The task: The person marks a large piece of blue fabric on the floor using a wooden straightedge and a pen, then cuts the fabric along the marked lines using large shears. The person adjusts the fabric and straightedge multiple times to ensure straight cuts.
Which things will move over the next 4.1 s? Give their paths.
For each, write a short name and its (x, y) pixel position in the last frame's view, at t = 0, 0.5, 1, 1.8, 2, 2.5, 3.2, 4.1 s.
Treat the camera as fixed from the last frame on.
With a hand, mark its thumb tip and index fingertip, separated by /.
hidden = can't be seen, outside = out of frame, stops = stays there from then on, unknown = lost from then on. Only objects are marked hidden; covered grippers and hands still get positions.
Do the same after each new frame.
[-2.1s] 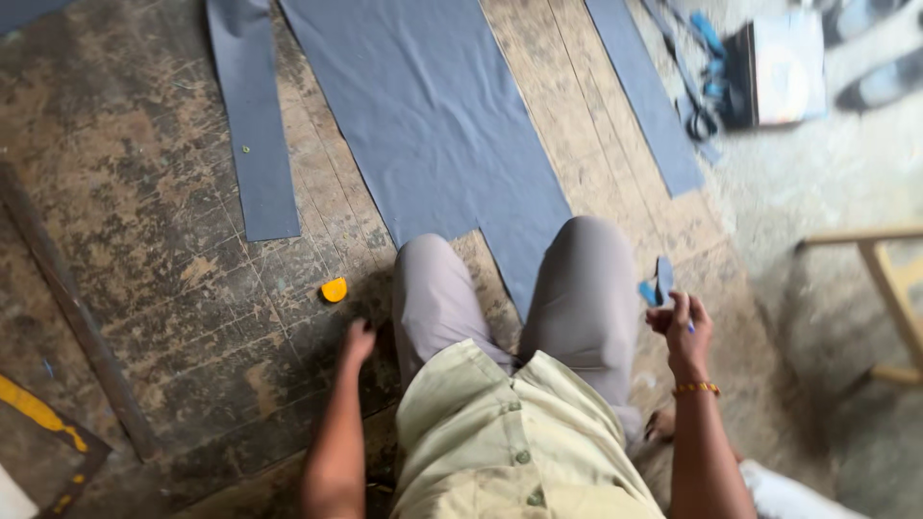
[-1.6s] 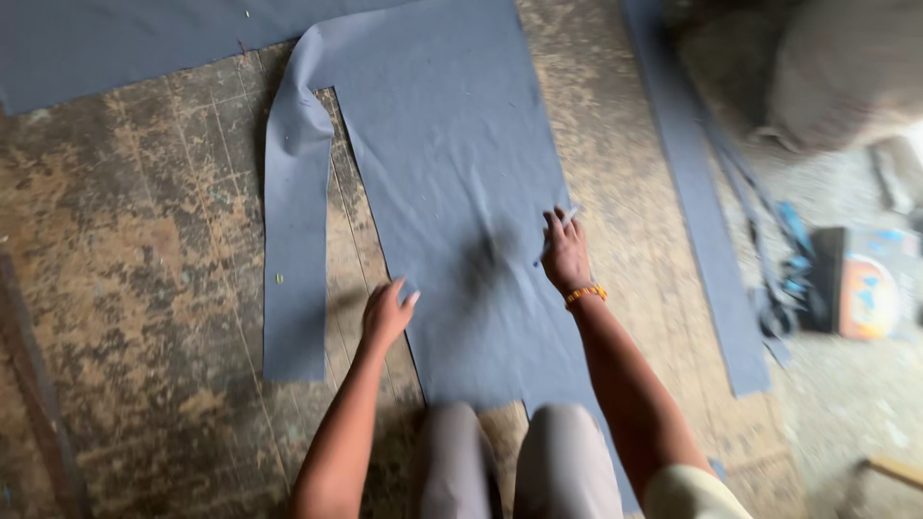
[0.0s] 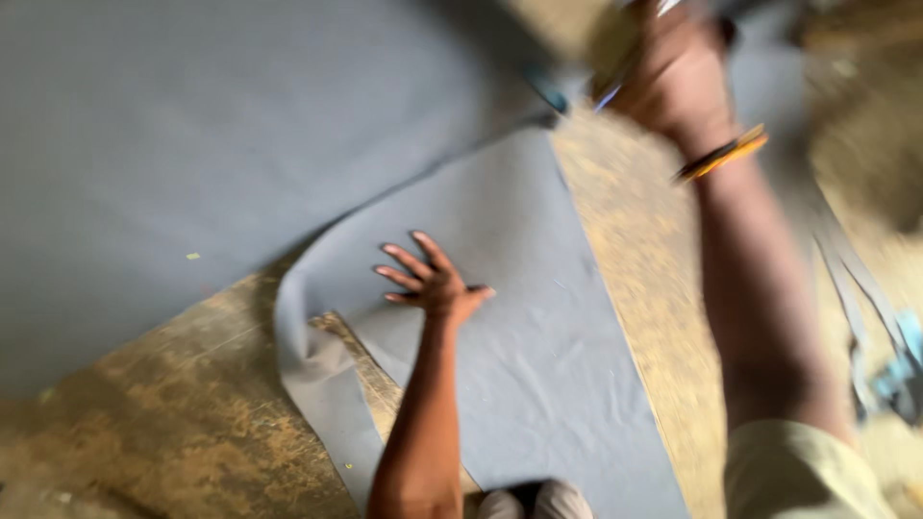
long wooden straightedge: (617, 43) (560, 315) (614, 488) (577, 482) (570, 455) (578, 447) (582, 453) (590, 475)
blue ballpoint pen: (609, 95) (646, 406) outside outside outside outside outside outside
left hand: (492, 289)/(412, 233) (466, 271)/(399, 218) (470, 424)/(468, 378) (596, 474)/(538, 457) (602, 471)/(553, 461) (614, 475)/(567, 467) (626, 490)/(573, 475) (618, 485)/(567, 477)
right hand: (612, 95)/(654, 29) (623, 417)/(653, 384) outside outside outside outside outside outside

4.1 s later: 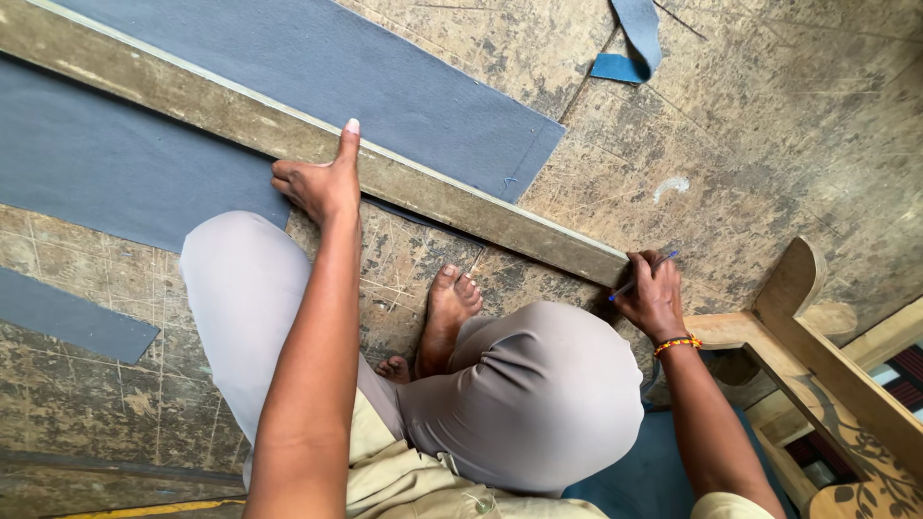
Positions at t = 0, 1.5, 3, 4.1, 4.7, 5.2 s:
long wooden straightedge: (296, 138) (283, 123) (325, 150) (263, 126) (300, 135) (276, 126)
blue ballpoint pen: (645, 274) (673, 256) (647, 279) (386, 150) (539, 213) (468, 160)
left hand: (358, 127)/(275, 167) (300, 101)/(221, 132) (308, 108)/(223, 133) (399, 185)/(316, 138) (411, 183)/(315, 141) (410, 186)/(316, 143)
right hand: (619, 297)/(632, 255) (631, 245)/(634, 253) (625, 297)/(638, 253) (368, 147)/(360, 131) (525, 214)/(513, 200) (456, 166)/(454, 154)

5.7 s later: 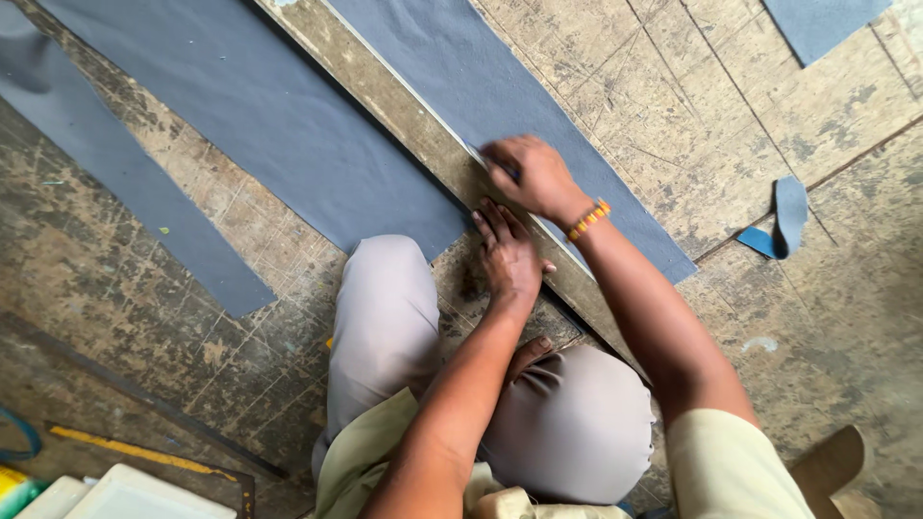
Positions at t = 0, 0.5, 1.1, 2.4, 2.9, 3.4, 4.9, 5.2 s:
long wooden straightedge: (433, 147) (420, 129) (395, 100) outside outside outside outside outside
blue ballpoint pen: (498, 163) (478, 120) (440, 104) outside outside outside outside outside
left hand: (552, 268)/(497, 206) (437, 146)/(369, 72) (407, 120)/(323, 20) outside outside outside outside outside
right hand: (497, 171)/(487, 154) (473, 126)/(467, 111) (436, 109)/(425, 88) outside outside outside outside outside

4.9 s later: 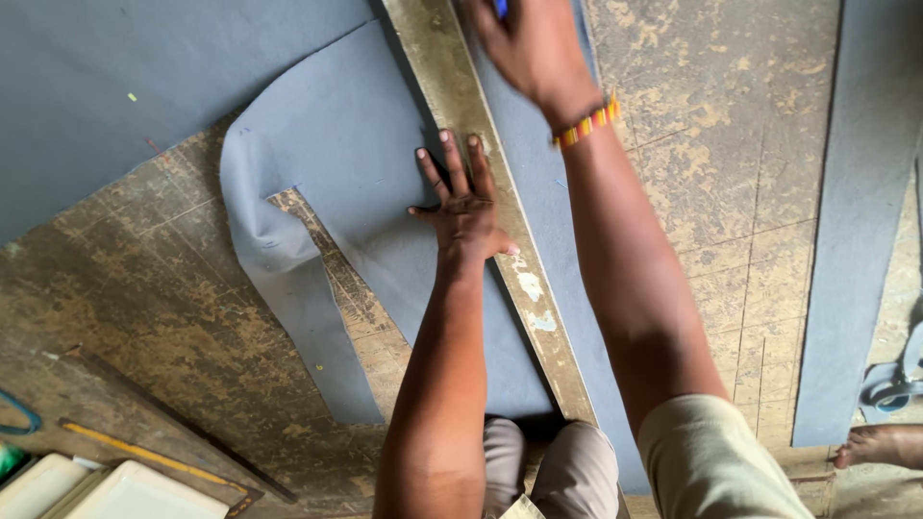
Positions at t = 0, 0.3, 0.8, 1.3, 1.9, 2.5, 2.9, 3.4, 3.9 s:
long wooden straightedge: (502, 213) (511, 243) (539, 323) (556, 354) (503, 372) (521, 373) (525, 385) (536, 415) (535, 422)
blue ballpoint pen: (500, 7) (659, 274) (636, 293) (621, 406) (610, 488) (607, 489) (609, 486) (605, 493) (599, 495)
left hand: (520, 248)/(469, 133) (514, 243)/(466, 128) (499, 231)/(473, 150) (585, 366)/(527, 340) (527, 374)/(476, 355) (540, 371)/(485, 348) (542, 371)/(487, 350) (541, 378)/(489, 360) (535, 378)/(483, 361)
right hand: (479, 7)/(489, 3) (621, 299)/(627, 279) (612, 316)/(617, 302) (601, 494)/(632, 484) (579, 493)/(599, 480) (583, 497)/(592, 486) (578, 501)/(592, 486) (568, 508)/(594, 495) (565, 512)/(590, 499)

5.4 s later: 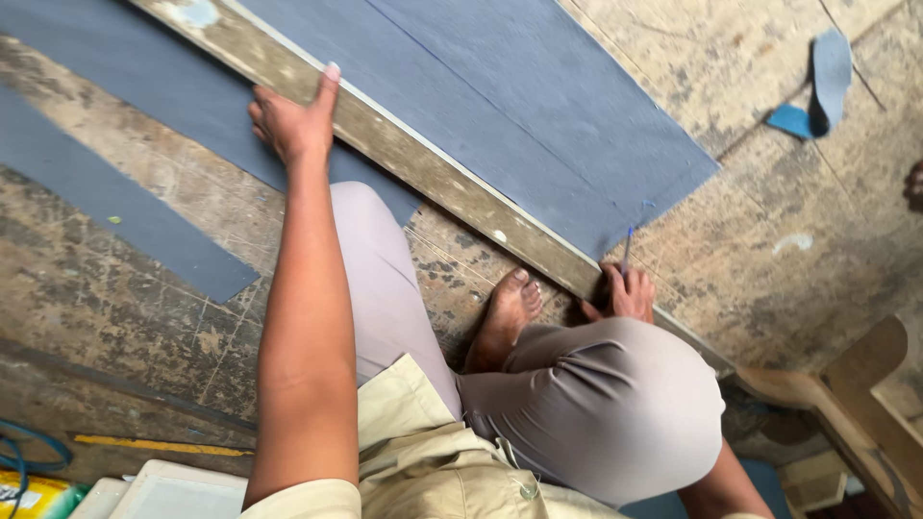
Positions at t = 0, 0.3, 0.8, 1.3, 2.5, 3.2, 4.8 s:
long wooden straightedge: (418, 166) (366, 131) outside outside outside outside (298, 73)
blue ballpoint pen: (627, 249) (666, 238) outside outside outside outside (387, 85)
left hand: (340, 73)/(243, 81) (279, 72)/(147, 9) outside outside outside outside outside
right hand: (585, 306)/(606, 265) (604, 283)/(628, 245) outside outside outside outside (403, 103)/(390, 83)

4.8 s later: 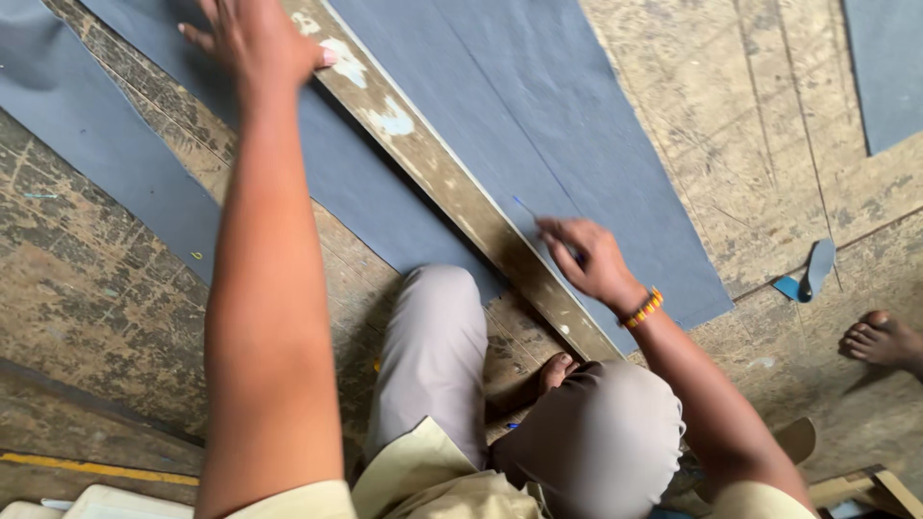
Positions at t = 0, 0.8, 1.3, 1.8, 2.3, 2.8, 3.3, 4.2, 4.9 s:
long wooden straightedge: (440, 176) (497, 228) (498, 232) (471, 203) (442, 186) (320, 230) (315, 233) (84, 273) outside
blue ballpoint pen: (541, 223) (590, 297) (568, 275) (618, 295) (620, 336) (620, 340) hidden hidden (371, 285)
left hand: (331, 45)/outside (512, 260)/(478, 206) (504, 260)/(479, 208) (521, 270)/(479, 212) (495, 258)/(491, 255) (326, 235)/(334, 220) (334, 235)/(302, 201) (348, 354)/(292, 369) (309, 368)/(258, 382)
right hand: (553, 243)/(543, 223) (579, 300)/(580, 289) (551, 273)/(552, 261) (569, 337)/(603, 303) (579, 376)/(603, 353) (576, 373)/(591, 344) (484, 340)/(505, 281) (361, 364)/(337, 353) (406, 297)/(400, 284)

